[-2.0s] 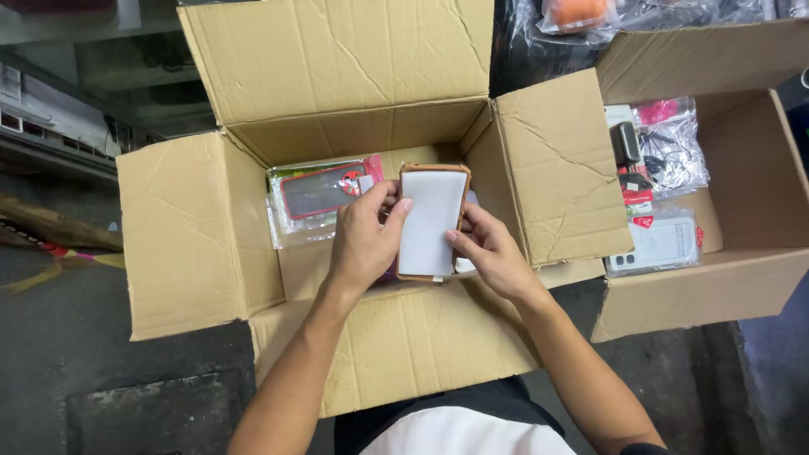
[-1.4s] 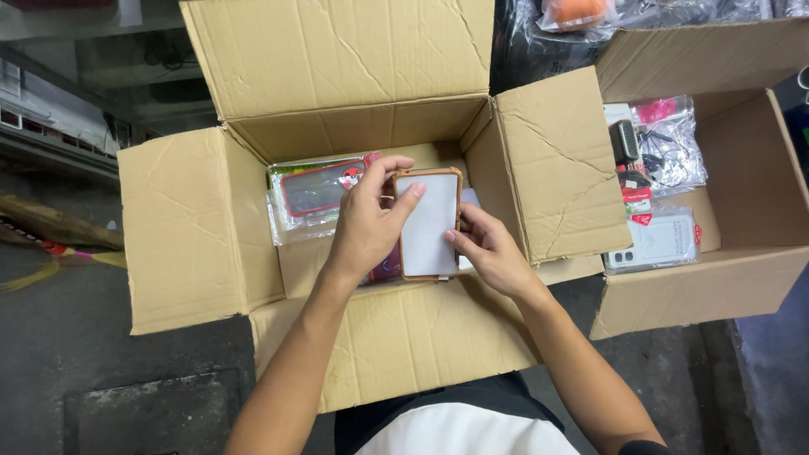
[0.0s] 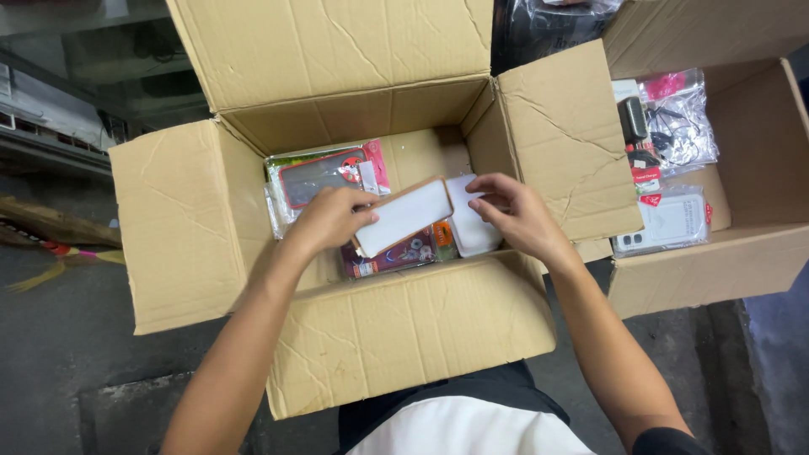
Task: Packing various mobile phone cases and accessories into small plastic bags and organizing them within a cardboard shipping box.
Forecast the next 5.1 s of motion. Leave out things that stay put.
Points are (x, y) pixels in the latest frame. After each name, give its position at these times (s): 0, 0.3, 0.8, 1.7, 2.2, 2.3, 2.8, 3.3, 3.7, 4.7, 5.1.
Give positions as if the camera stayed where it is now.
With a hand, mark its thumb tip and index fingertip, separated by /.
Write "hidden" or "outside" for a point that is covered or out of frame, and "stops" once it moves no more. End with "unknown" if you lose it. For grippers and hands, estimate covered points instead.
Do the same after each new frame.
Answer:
green number 24 phone case with brown rim and white lining: (402, 217) (402, 247) (401, 239) stops
clear plastic bag with white header: (326, 192) (326, 192) (331, 191) (433, 157) (436, 162) (453, 144) (492, 123) (447, 240) (466, 235) (442, 174) (474, 172)
left hand: (376, 216)/(380, 201) (382, 242)/(388, 228) (352, 186)/(361, 168) (420, 155)/(409, 152) (414, 141)/(413, 135) (404, 140)/(399, 127) (424, 220)/(416, 216) (427, 216)/(421, 210) (422, 217)/(415, 210) (385, 209)/(383, 214) (400, 227)/(394, 226)
right hand: (473, 203)/(469, 190) (468, 207)/(466, 199) (460, 219)/(457, 211) (462, 217)/(479, 166) (446, 213)/(440, 209) (458, 197)/(453, 196) (474, 182)/(472, 182) (461, 199)/(464, 202) (470, 207)/(453, 213) (505, 187)/(462, 229) (466, 226)/(483, 139)

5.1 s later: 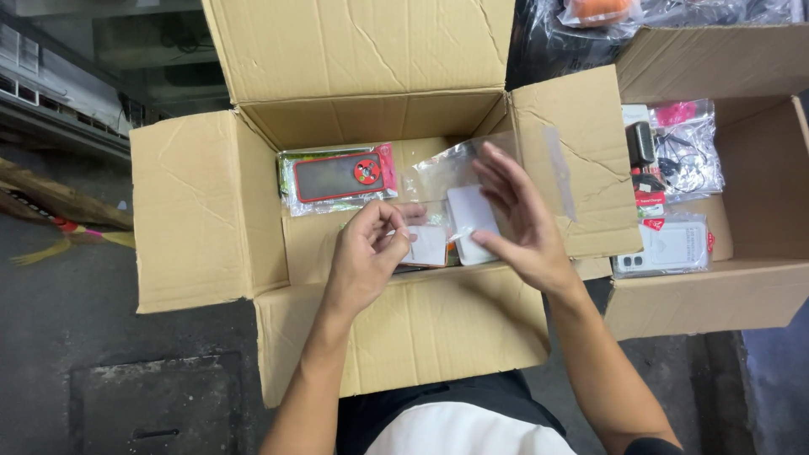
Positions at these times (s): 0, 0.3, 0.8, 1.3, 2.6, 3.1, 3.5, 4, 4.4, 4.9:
clear plastic bag with white header: (487, 183) (475, 210) (432, 232) (439, 232) (436, 230) (433, 223) (426, 213) (434, 198) (448, 190) (454, 195)
left hand: (406, 234)/(401, 232) (416, 240)/(410, 238) (411, 237)/(404, 241) (394, 226)/(386, 227) (387, 194)/(390, 196) (387, 195)/(392, 197) (395, 196)/(395, 190) (414, 220)/(405, 191) (369, 191)/(364, 174) (380, 237)/(382, 214)
right hand: (472, 236)/(494, 152) (453, 258)/(452, 152) (424, 272)/(441, 162) (461, 260)/(438, 176) (466, 224)/(462, 218) (448, 264)/(446, 155) (447, 238)/(427, 175) (464, 221)/(452, 164) (477, 219)/(468, 156) (477, 231)/(473, 167)

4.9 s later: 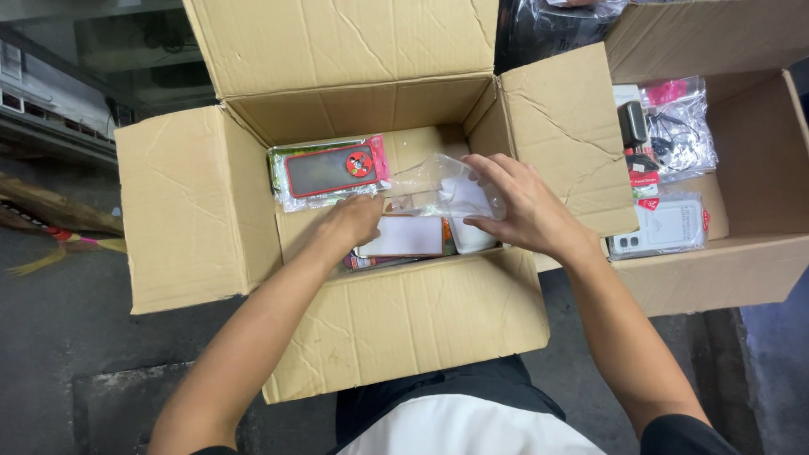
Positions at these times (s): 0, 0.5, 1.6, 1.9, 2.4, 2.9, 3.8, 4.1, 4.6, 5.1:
green number 24 phone case with brown rim and white lining: (401, 235) (408, 242) (305, 169) (324, 177) (334, 187) (342, 196) (351, 192) (350, 195) (349, 192) (351, 203)
clear plastic bag with white header: (445, 187) (453, 186) (448, 189) (449, 190) (449, 199) (444, 206) (450, 198) (449, 202) (449, 208) (439, 214)
left hand: (374, 233)/(375, 210) (387, 240)/(388, 220) (279, 165)/(266, 138) (298, 163)/(282, 130) (314, 166)/(302, 121) (322, 167)/(314, 133) (331, 177)/(320, 146) (327, 177)/(317, 146) (324, 173)/(318, 144) (344, 188)/(347, 157)
right hand: (470, 223)/(463, 158) (473, 220)/(471, 155) (464, 224)/(465, 157) (455, 229)/(454, 155) (452, 228)/(451, 158) (455, 229)/(442, 167) (450, 230)/(456, 165) (449, 220)/(470, 182) (455, 206)/(457, 197) (448, 215)/(450, 192)

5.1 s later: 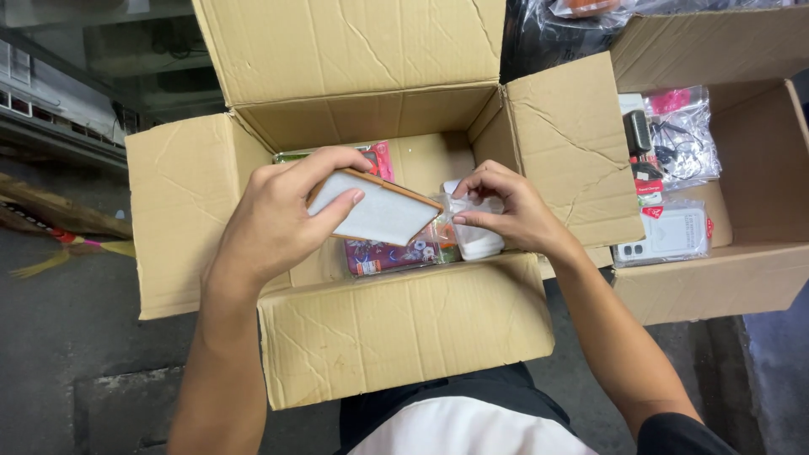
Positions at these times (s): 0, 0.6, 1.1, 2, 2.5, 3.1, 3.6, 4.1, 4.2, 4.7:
green number 24 phone case with brown rim and white lining: (373, 207) (401, 199) (428, 196) (449, 169) (446, 178) (425, 203) (425, 201) (425, 202) (424, 203) (421, 196)
clear plastic bag with white header: (449, 220) (436, 221) (442, 217) (446, 209) (435, 210) (425, 203) (426, 198) (426, 195) (426, 195) (422, 190)
left hand: (359, 193)/(363, 162) (403, 189)/(402, 138) (431, 181)/(434, 125) (408, 179)/(410, 165) (408, 173)/(410, 171) (402, 167)/(408, 175) (417, 171)/(416, 176) (415, 165)/(414, 169) (414, 165)/(412, 171) (404, 166)/(410, 169)
right hand: (458, 221)/(460, 198) (445, 215)/(442, 202) (450, 195)/(440, 187) (477, 177)/(462, 169) (462, 189)/(513, 111) (455, 198)/(452, 170) (458, 199)/(458, 181) (437, 213)/(433, 193) (434, 217)/(429, 197) (438, 199)/(434, 176)

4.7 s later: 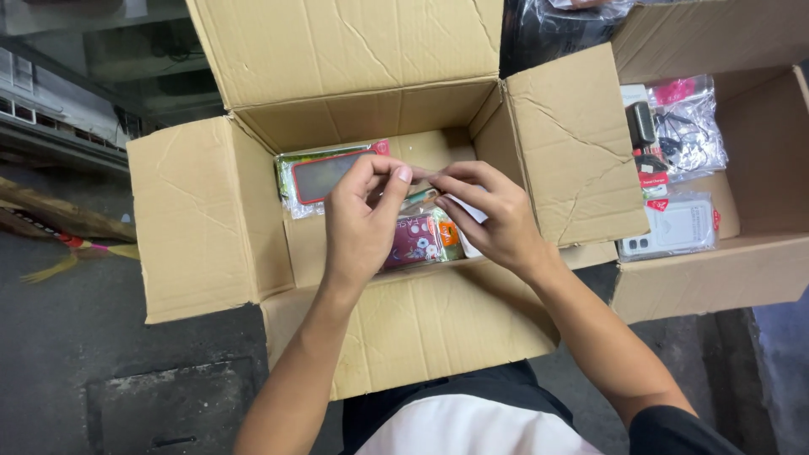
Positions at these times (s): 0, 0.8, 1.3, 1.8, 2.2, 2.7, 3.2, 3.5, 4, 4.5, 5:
green number 24 phone case with brown rim and white lining: (421, 200) (434, 196) (433, 200) (435, 199) (432, 206) (436, 219) (438, 219) (450, 207) (449, 211) stops
clear plastic bag with white header: (422, 193) (435, 193) (436, 198) (436, 197) (432, 202) (436, 217) (436, 214) (448, 199) stops
left hand: (404, 170)/(410, 173) (420, 177)/(415, 174) (426, 186)/(428, 162) (436, 181)/(434, 169) (411, 163)/(416, 155) (418, 182)/(422, 168) (406, 149)/(400, 148) (424, 183)/(419, 169) (425, 191)/(408, 146) (412, 183)/(402, 178) (411, 183)/(391, 154)
right hand: (439, 202)/(434, 179) (459, 191)/(473, 179) (469, 182)/(470, 171) (459, 207)/(468, 155) (447, 203)/(440, 183) (448, 207)/(437, 198) (445, 205)/(439, 194) (455, 191)/(450, 178) (460, 184)/(468, 195) stops

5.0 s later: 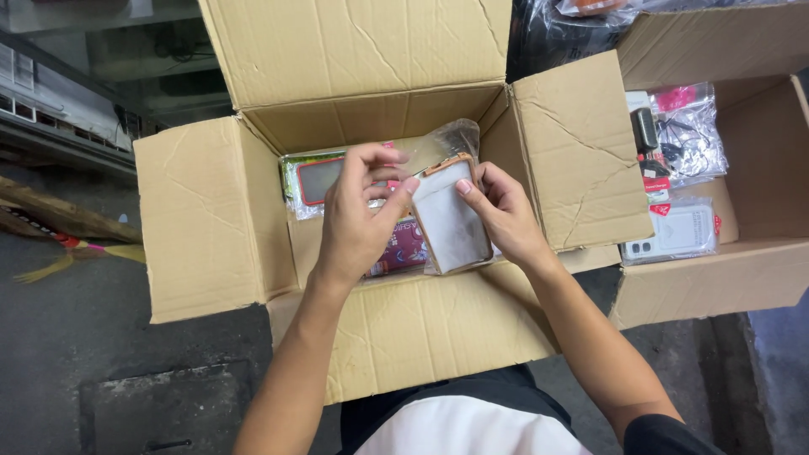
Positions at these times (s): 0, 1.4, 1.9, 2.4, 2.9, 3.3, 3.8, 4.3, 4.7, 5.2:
green number 24 phone case with brown rim and white lining: (451, 215) (448, 245) (449, 243) (430, 235) (434, 172) (428, 202) (406, 248) stops
clear plastic bag with white header: (451, 205) (451, 245) (452, 249) (429, 242) (434, 172) (434, 202) (412, 247) stops
packaged red-rimmed phone case with round cartoon grip: (341, 177) (341, 177) (341, 177) (341, 177) (341, 177) (341, 177) (341, 177) (350, 184) (361, 193) (361, 196)
left hand: (413, 184)/(394, 155) (399, 207)/(415, 194) (410, 193)/(400, 182) (423, 189)/(420, 173) (391, 170)/(384, 171) (391, 199)/(398, 196) (376, 244)/(376, 237) (334, 181)/(338, 166) (347, 206)/(340, 166) (347, 203)/(344, 169)
right hand: (462, 184)/(467, 196) (456, 179)/(463, 142) (455, 185)/(452, 179) (450, 189)/(448, 156) (450, 188)/(449, 163) (404, 247)/(393, 217) (422, 248)/(401, 210) (413, 245)/(403, 235) (415, 239)/(404, 222) (425, 223)/(418, 204)

